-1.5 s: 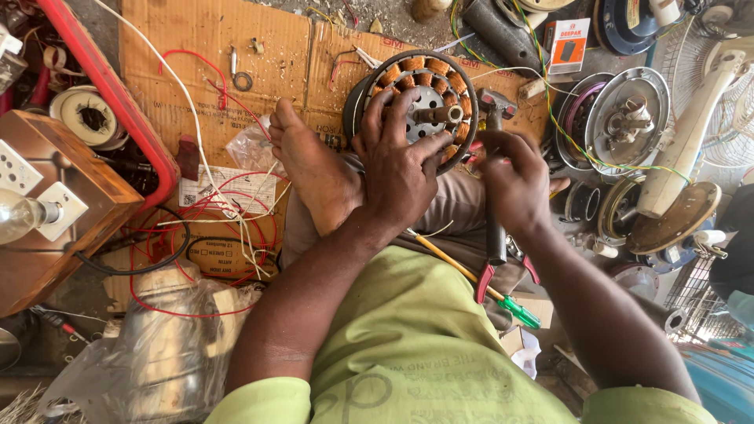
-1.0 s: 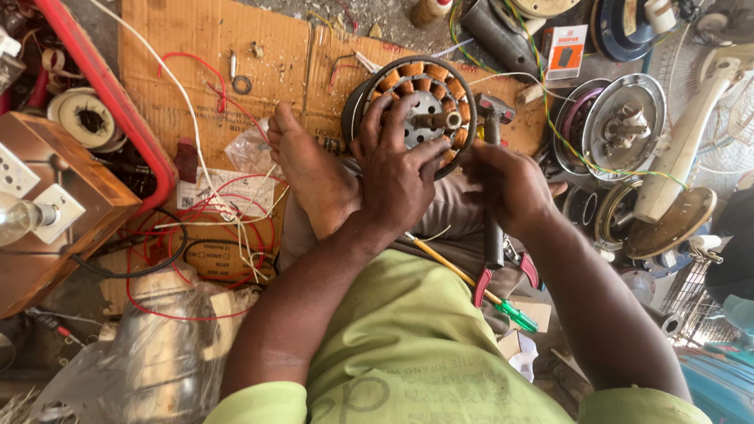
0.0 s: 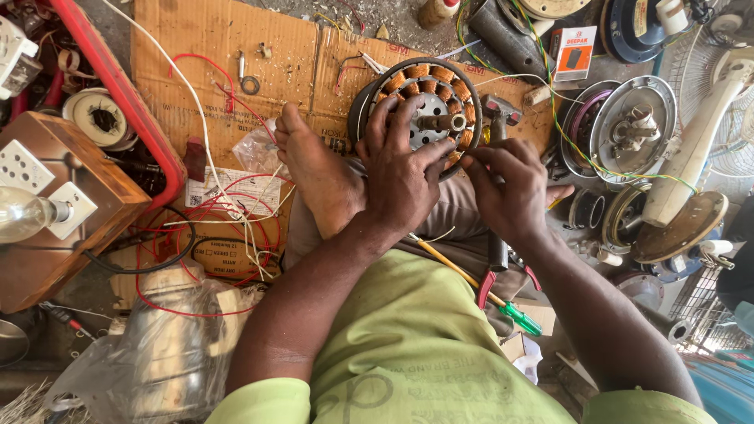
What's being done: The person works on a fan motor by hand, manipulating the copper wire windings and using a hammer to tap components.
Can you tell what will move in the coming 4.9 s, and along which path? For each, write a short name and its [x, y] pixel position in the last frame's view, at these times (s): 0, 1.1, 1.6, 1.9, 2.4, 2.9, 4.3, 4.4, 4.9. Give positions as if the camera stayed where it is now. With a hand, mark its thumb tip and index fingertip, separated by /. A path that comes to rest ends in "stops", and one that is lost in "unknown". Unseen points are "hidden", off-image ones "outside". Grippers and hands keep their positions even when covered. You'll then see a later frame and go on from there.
left hand: [441, 165]/[451, 151] [440, 165]/[452, 151] [443, 163]/[449, 151] [441, 163]/[449, 152] [437, 162]/[450, 151] [435, 162]/[450, 151] [412, 153]/[408, 144] [415, 138]/[410, 125] [586, 206]/[612, 162]
right hand: [467, 162]/[473, 153] [471, 170]/[479, 152] [478, 175]/[489, 141] [470, 164]/[475, 153] [474, 169]/[478, 152] [480, 177]/[489, 141] [586, 184]/[583, 185] [605, 179]/[602, 179] [543, 176]/[555, 154]

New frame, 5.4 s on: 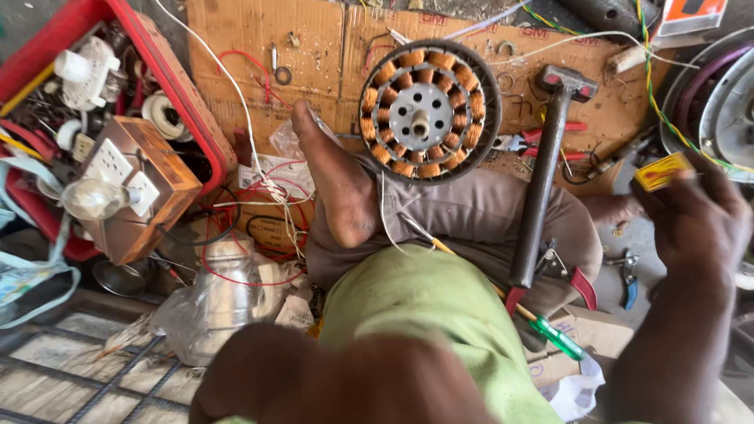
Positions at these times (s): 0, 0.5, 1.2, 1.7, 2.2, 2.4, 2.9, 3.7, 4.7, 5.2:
fan motor stator with copper windings: [423, 114] [423, 114] [423, 114] [423, 114] [423, 114] [423, 114] [368, 103] [375, 96] [379, 130] [371, 133]
yellow matchbox: [662, 172] [444, 304] [480, 285] [580, 268] [570, 267] [602, 234] [668, 385] hidden [566, 179] [566, 179]
left hand: outside [447, 337]/[452, 284] [396, 261]/[394, 227] [409, 189]/[407, 172] [396, 181]/[395, 163] [387, 169]/[385, 146] [379, 90]/[380, 72] [361, 21]/[363, 25] [300, 83]/[365, 92] [317, 96]/[332, 84]
right hand: [679, 170]/[688, 144] [478, 310]/[472, 292] [522, 282]/[512, 277] [624, 272]/[618, 266] [617, 265]/[610, 254] [638, 240]/[625, 220] outside/[735, 368] [578, 144]/[582, 142] [367, 206]/[436, 73] [357, 206]/[428, 79]

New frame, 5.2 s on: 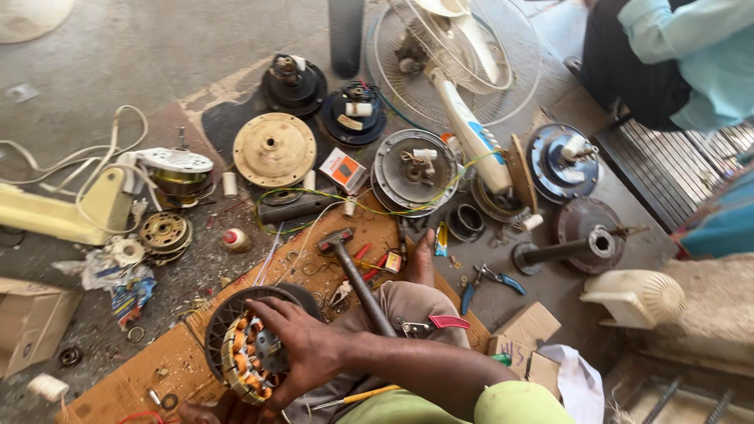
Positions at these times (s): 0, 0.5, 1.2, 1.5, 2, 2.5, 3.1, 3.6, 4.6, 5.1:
fan motor stator with copper windings: [254, 358] [250, 360] [247, 358] [247, 358] [247, 359] [251, 359] [275, 344] [280, 341] [283, 337] [285, 334]
left hand: [202, 374]/[215, 357] [208, 358]/[219, 343] [217, 356]/[225, 344] [218, 361]/[226, 350] [219, 368]/[226, 358] [221, 372]/[227, 363] [232, 396]/[237, 382] [246, 382]/[248, 370] [248, 373]/[240, 361] [249, 368]/[244, 356]
right hand: [275, 413]/[252, 298] [271, 415]/[246, 303] [267, 410]/[241, 309] [266, 413]/[241, 311] [267, 415]/[244, 308] [274, 413]/[246, 306] [317, 386]/[284, 292] [297, 358]/[287, 339] [302, 352]/[306, 348] [311, 355]/[314, 349]

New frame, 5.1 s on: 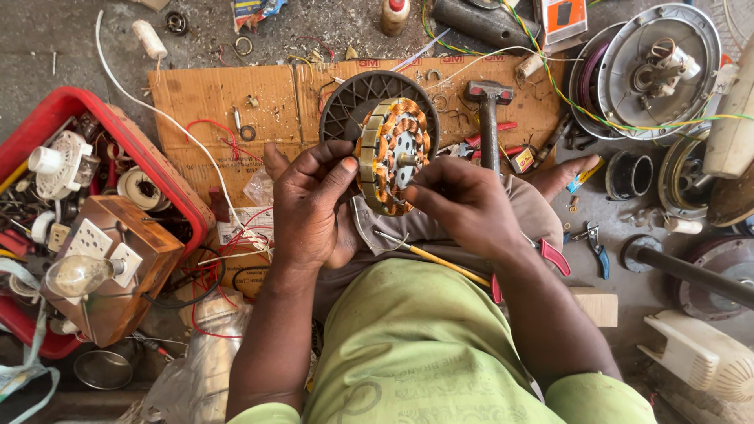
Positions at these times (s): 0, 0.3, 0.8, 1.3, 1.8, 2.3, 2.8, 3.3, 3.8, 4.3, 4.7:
fan motor stator with copper windings: [394, 157] [397, 155] [400, 153] [407, 149] [414, 134] [447, 113] [453, 114] [470, 112] [478, 120] [458, 123] [456, 114]
left hand: [347, 163]/[347, 148] [342, 163]/[346, 151] [363, 192]/[361, 173] [368, 185]/[370, 168] [395, 184]/[395, 149] [466, 179]/[438, 125] [478, 175]/[447, 122] [504, 169]/[472, 125] [509, 167]/[478, 131] [462, 150]/[445, 135] [424, 115]/[418, 101]
right hand: [409, 195]/[413, 191] [430, 201]/[429, 191] [408, 199]/[406, 191] [418, 184]/[417, 180] [451, 165]/[449, 155] [515, 137]/[505, 128] [525, 129]/[519, 121] [544, 131]/[537, 117] [552, 132]/[543, 115] [541, 125]/[533, 105] [546, 113]/[534, 102]

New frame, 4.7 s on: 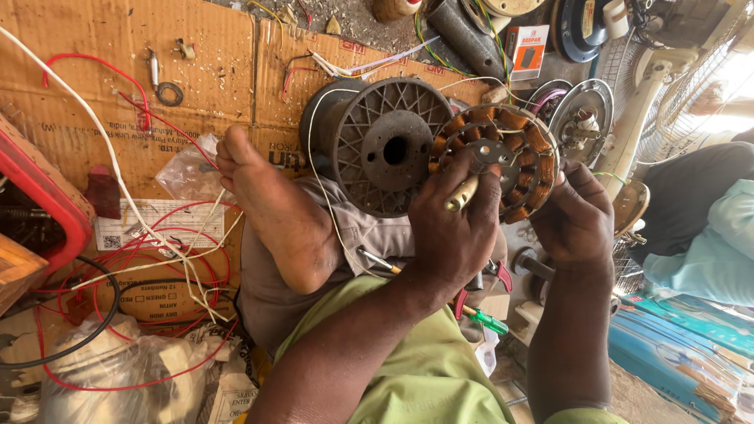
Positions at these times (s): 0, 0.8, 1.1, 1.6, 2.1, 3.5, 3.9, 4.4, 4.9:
fan motor stator with copper windings: [495, 163] [496, 162] [495, 162] [492, 164] [473, 162] [475, 163] [476, 163] [469, 158] [465, 162]
left hand: [496, 170]/[488, 152] [499, 173]/[490, 161] [498, 175]/[489, 164] [499, 173]/[488, 157] [492, 171]/[486, 157] [497, 176]/[495, 160] [498, 172]/[502, 163] [494, 170]/[494, 159] [493, 170]/[497, 157]
right hand: [557, 175]/[548, 163] [563, 174]/[555, 165] [564, 170]/[558, 162] [590, 171]/[593, 156] [514, 156]/[526, 140] [542, 159]/[496, 156] [529, 162]/[502, 146] [518, 165]/[506, 160] [509, 168]/[500, 162]

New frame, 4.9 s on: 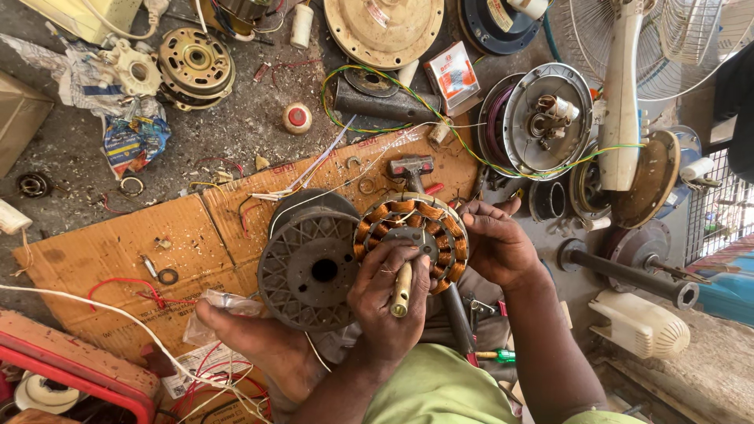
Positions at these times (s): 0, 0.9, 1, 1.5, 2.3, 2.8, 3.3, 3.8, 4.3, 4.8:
fan motor stator with copper windings: [410, 245] [393, 271] [393, 277] [364, 282] [351, 284] [355, 292] [362, 313] [359, 311] [356, 295] [354, 294]
left hand: [423, 261]/[420, 249] [369, 288]/[368, 271] [355, 292]/[359, 273] [327, 265]/[346, 268] [314, 271]/[325, 262] [303, 336]/[301, 316] [369, 367]/[358, 355] [327, 359]/[321, 343] [305, 332]/[298, 314] [306, 327]/[300, 306]
right hand: [472, 216]/[462, 212] [487, 248]/[476, 234] [457, 275]/[442, 252] [383, 317]/[375, 304] [356, 331]/[351, 319] [379, 299]/[372, 279] [378, 340]/[375, 329] [383, 319]/[382, 313] [377, 313]/[377, 306] [372, 311]/[371, 305]

